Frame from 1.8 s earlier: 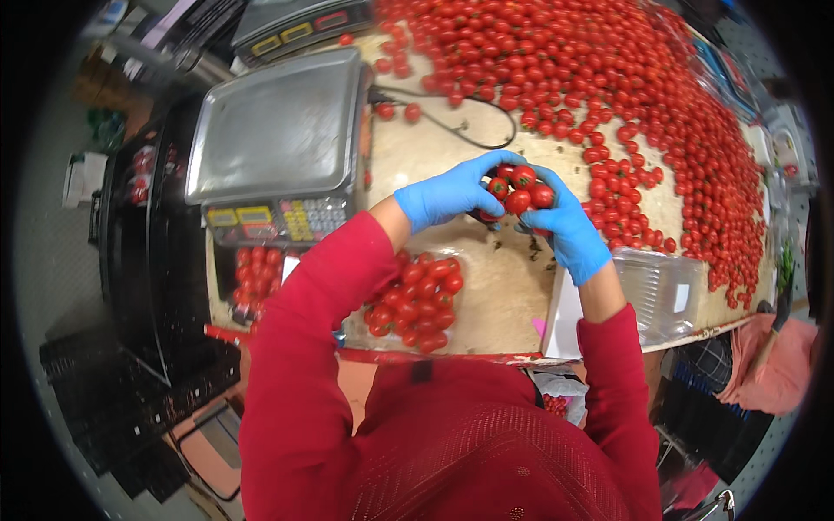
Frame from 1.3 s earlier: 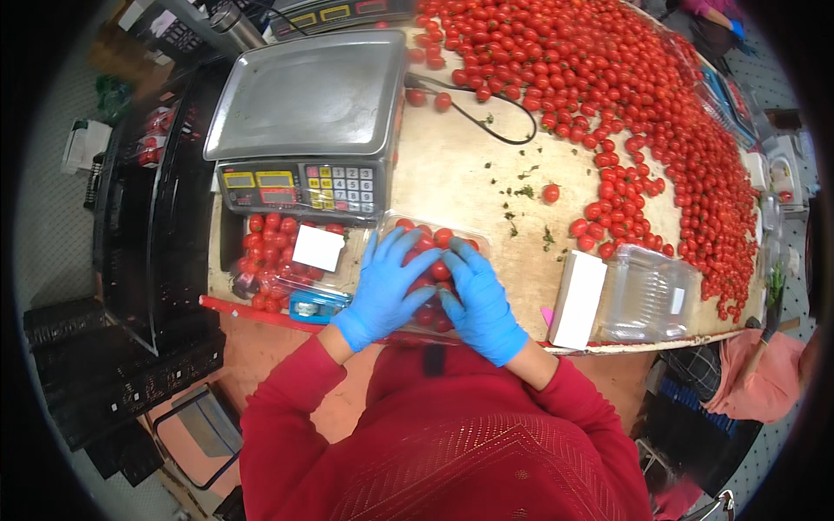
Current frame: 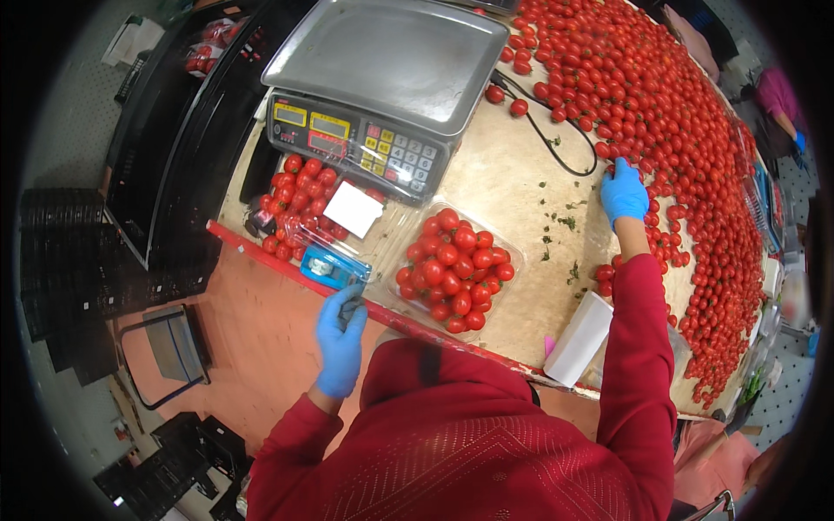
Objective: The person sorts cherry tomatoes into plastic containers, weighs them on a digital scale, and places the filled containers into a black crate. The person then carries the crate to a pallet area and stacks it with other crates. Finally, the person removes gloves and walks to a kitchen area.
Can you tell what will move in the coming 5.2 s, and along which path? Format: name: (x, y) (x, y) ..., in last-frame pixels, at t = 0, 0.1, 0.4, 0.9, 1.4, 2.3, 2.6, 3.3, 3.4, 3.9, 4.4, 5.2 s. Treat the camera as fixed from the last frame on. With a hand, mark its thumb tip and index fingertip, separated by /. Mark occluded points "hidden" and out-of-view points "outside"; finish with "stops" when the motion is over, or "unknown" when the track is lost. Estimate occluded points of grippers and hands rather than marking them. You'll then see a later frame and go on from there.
clear plastic clamshell container with label: (450, 270) (449, 269) (449, 269) (454, 265) (458, 271) (450, 269) (445, 269) (454, 273) (452, 273) (461, 273) (459, 265) (471, 261)
red cherry tomato with stem: (611, 169) (611, 170) (627, 175) (533, 252) (596, 229) (497, 253) hidden hidden hidden hidden hidden hidden
left hand: (362, 309)/(357, 286) (365, 311)/(362, 289) (373, 308)/(372, 287) (380, 268)/(392, 259) (388, 286)/(396, 282) (377, 277)/(383, 269) (378, 275)/(384, 268) (397, 288)/(394, 257) (396, 287)/(391, 253) (390, 288)/(390, 255) (379, 268)/(383, 233) (400, 261)/(411, 226)
right hand: (611, 172)/(617, 163) (612, 176)/(618, 163) (621, 179)/(631, 171) (528, 266)/(542, 244) (588, 235)/(600, 226) (495, 262)/(507, 253) (491, 273)/(490, 245) (442, 269)/(454, 248) (439, 265)/(455, 252) (521, 280)/(526, 282) (510, 281)/(512, 284) (510, 299)/(516, 294)

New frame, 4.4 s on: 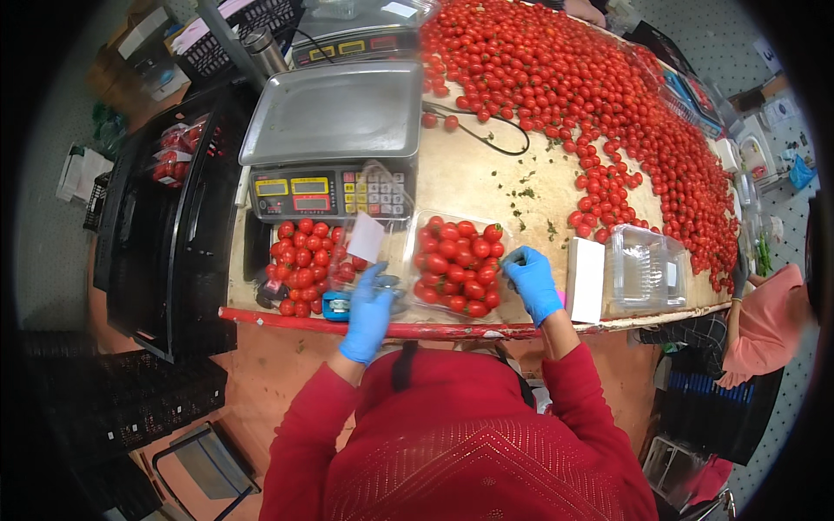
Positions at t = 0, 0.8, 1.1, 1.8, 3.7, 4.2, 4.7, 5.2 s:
clear plastic clamshell container with label: (456, 266) (463, 260) (470, 210) (351, 99) stops
red cherry tomato: hidden hidden hidden hidden (495, 224) (375, 106) (347, 109) (478, 194)
left hand: (391, 293)/(383, 263) (406, 282)/(403, 251) (403, 232)/(398, 193) (289, 128)/(290, 119) (392, 299)/(399, 277) (388, 293)/(393, 271) (374, 293)/(380, 272) (371, 302)/(372, 281)
right hand: (503, 263)/(506, 264) (510, 277)/(513, 271) (534, 236)/(539, 229) (405, 95)/(409, 94) (486, 214)/(484, 211) (369, 111)/(381, 102) (342, 119)/(345, 107) (477, 177)/(474, 173)

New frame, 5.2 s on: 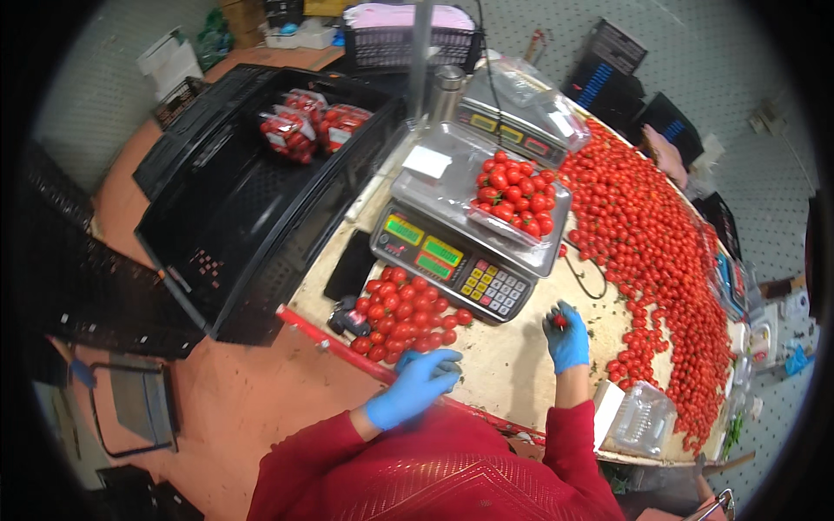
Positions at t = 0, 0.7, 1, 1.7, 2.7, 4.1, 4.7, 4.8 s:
red cherry tomato: (559, 320) (578, 336) (589, 323) (544, 174) hidden hidden hidden hidden
red cherry tomato: hidden hidden hidden hidden hidden (552, 196) (587, 221) (584, 232)
left hand: (454, 378)/(459, 359) (486, 392)/(488, 372) (436, 315)/(433, 286) (366, 205)/(350, 187) (382, 138)/(378, 131) (352, 165)/(339, 157) (349, 171)/(337, 163) (355, 172)/(342, 165)
right hand: (566, 308)/(562, 301) (581, 340)/(581, 337) (588, 324)/(592, 315) (547, 177)/(547, 167) (547, 226)/(544, 229) (551, 200)/(550, 193) (598, 225)/(591, 213) (583, 252)/(580, 244)

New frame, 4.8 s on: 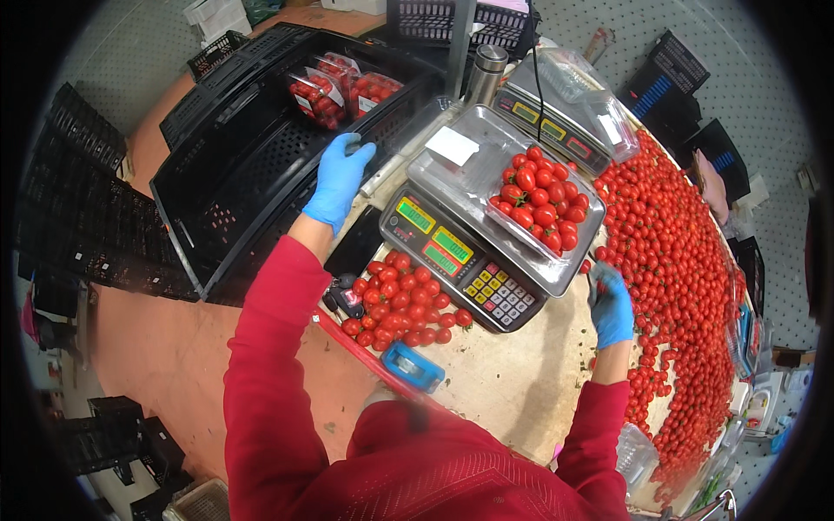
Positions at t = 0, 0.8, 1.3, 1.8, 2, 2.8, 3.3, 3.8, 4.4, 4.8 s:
clear plastic clamshell container with label: (540, 202) (540, 201) (539, 202) (526, 195) (518, 186) (522, 193) (524, 202) stops
red cherry tomato: (609, 258) (568, 327) stops
left hand: (373, 146)/(361, 137) (403, 134)/(390, 131) (439, 110)/(439, 112) (501, 174)/(502, 134) (484, 139)/(470, 110) (473, 129)/(474, 127) (439, 169)/(436, 187) (403, 131)/(403, 146) (406, 119)/(392, 123) (411, 124)/(391, 125)
right hand: (606, 274)/(605, 264) (582, 239)/(576, 240) (584, 234)/(580, 236) (511, 258)/(501, 255) (540, 268)/(532, 262) (550, 241)/(538, 239) (589, 250)/(579, 243) stops

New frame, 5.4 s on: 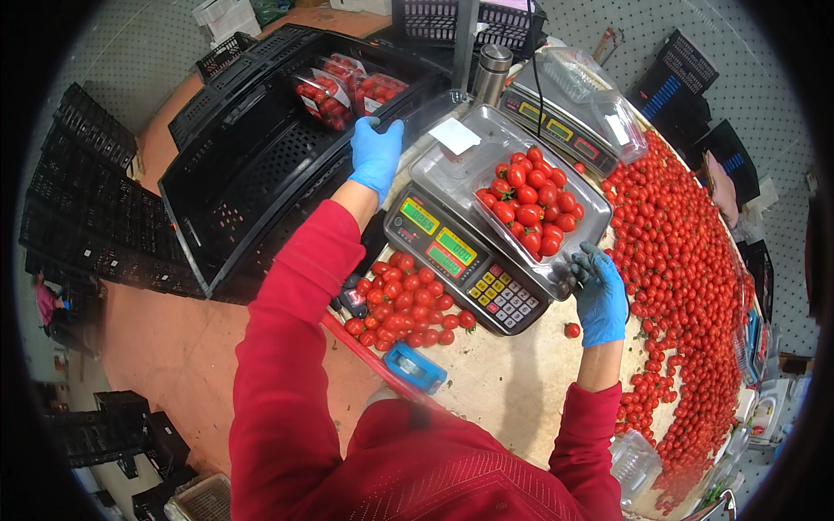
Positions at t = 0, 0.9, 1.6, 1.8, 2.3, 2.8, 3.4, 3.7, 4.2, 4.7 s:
left hand: (396, 124)/(375, 122) (536, 277)/(549, 229) (471, 220)/(491, 190) (466, 208)/(485, 177) (474, 192)/(476, 185) (417, 365)/(440, 345) (414, 373)/(432, 360) (412, 373)/(430, 360) (447, 377)/(451, 375) (455, 361)/(457, 352)
right hand: (596, 257)/(587, 246) (595, 220)/(593, 215) (562, 242)/(562, 238) (567, 241)/(566, 240) (565, 234)/(562, 233) (449, 380)/(456, 364) (431, 370)/(436, 364) (473, 415)/(470, 407) (496, 401)/(496, 406) (494, 380)/(495, 378)

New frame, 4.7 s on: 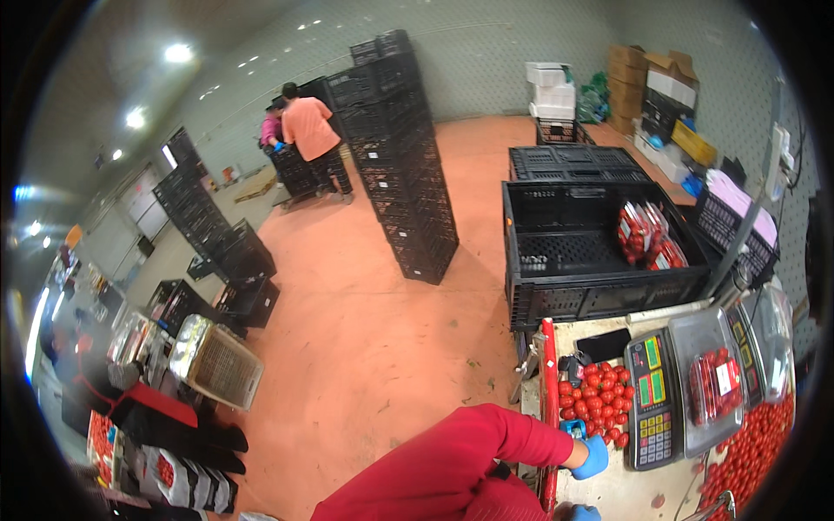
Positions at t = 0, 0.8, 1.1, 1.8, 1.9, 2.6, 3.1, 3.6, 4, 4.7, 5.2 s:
clear plastic clamshell container with label: (715, 386) (715, 386) (715, 386) (718, 392) (720, 389) (720, 386) (729, 384) (729, 388) (728, 405) (727, 399) hidden
left hand: (575, 469)/(580, 466) (599, 456)/(607, 453) (687, 400)/(687, 404) (714, 383)/(721, 387) (725, 381)/(740, 385) (700, 378)/(725, 377) (725, 371)/(743, 369) (714, 387)/(731, 364) (691, 428)/(716, 403) (527, 466)/(547, 449) (476, 418)/(489, 396)
right hand: (573, 508)/(571, 509) (580, 501)/(580, 503) (635, 444)/(629, 446) (658, 404)/(657, 403) (658, 405)/(657, 404) (670, 406)/(672, 402) (702, 397)/(705, 392) (709, 400)/(711, 396) (731, 411)/(730, 405) (730, 404)/(726, 395) (702, 393)/(699, 392)

